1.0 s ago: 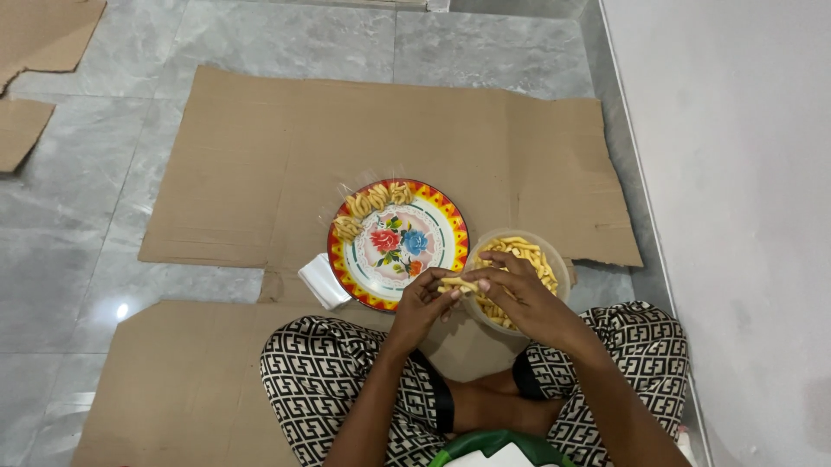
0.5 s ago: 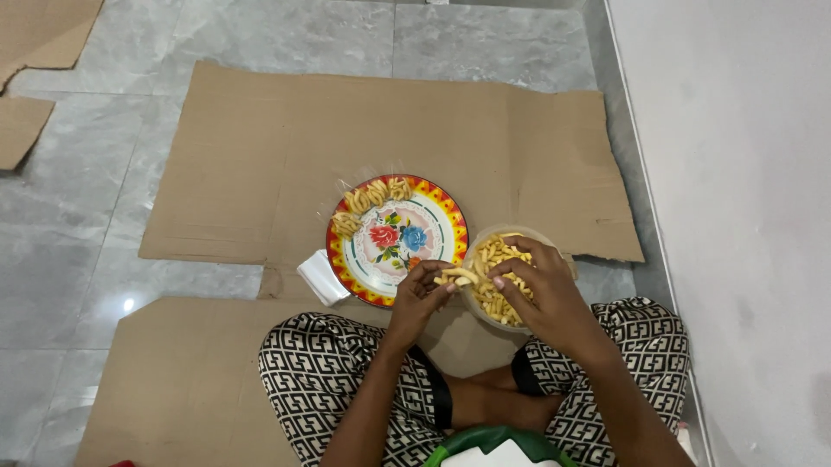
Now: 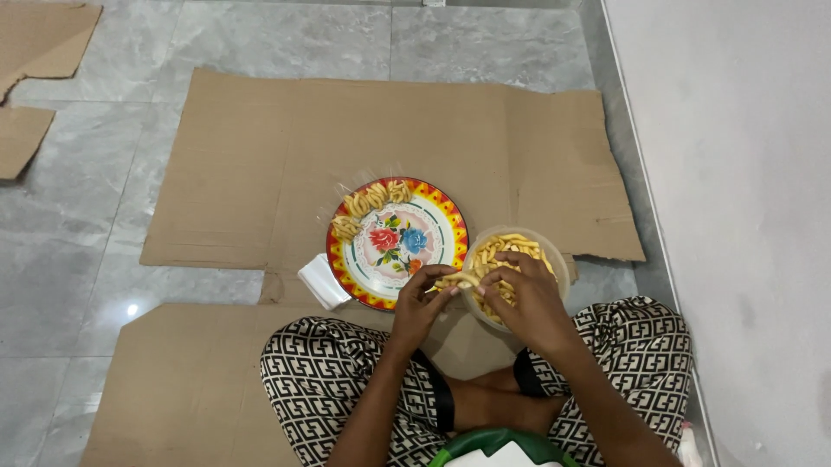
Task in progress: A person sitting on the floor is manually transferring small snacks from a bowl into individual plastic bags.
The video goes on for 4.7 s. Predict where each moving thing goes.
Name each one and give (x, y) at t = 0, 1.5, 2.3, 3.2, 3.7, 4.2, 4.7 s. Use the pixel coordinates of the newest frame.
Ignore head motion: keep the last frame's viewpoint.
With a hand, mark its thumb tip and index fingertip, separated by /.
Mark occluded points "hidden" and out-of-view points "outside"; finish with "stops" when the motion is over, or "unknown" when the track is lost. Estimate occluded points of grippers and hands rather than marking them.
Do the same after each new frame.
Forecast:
small clear plastic bag of snack sticks: (454, 282) (458, 287) (452, 292) (447, 291) (433, 276) (429, 270) (440, 269)
left hand: (456, 289)/(454, 273) (451, 291)/(456, 279) (445, 287)/(448, 284) (446, 285)/(451, 277) (425, 270)/(431, 262) (407, 264)/(422, 254) (424, 274)/(430, 254)
right hand: (486, 294)/(485, 286) (478, 288)/(480, 283) (469, 287)/(477, 284) (469, 301)/(456, 285) (521, 263)/(518, 263) (516, 283)/(514, 275) (511, 284)/(512, 279)

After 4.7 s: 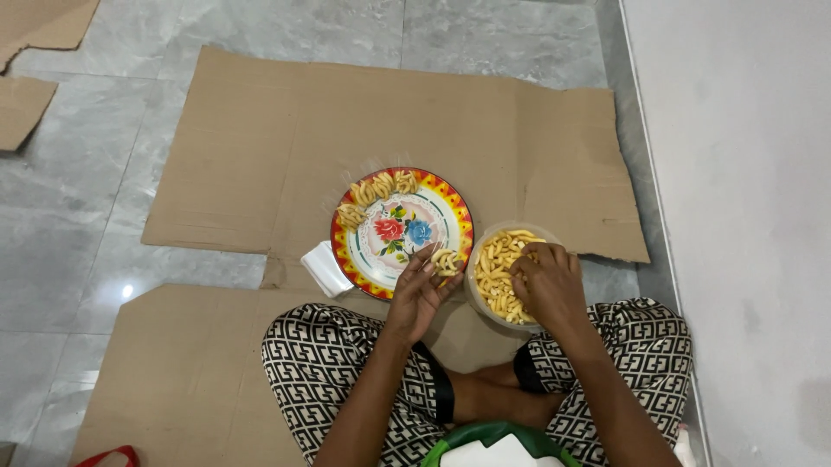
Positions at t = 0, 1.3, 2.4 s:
small clear plastic bag of snack sticks: (445, 262) (466, 275) (465, 272)
left hand: (429, 267)/(436, 247) (453, 288)/(457, 256) (452, 282)/(457, 252)
right hand: (515, 280)/(517, 276) (508, 268)/(505, 262) (500, 268)/(500, 267)

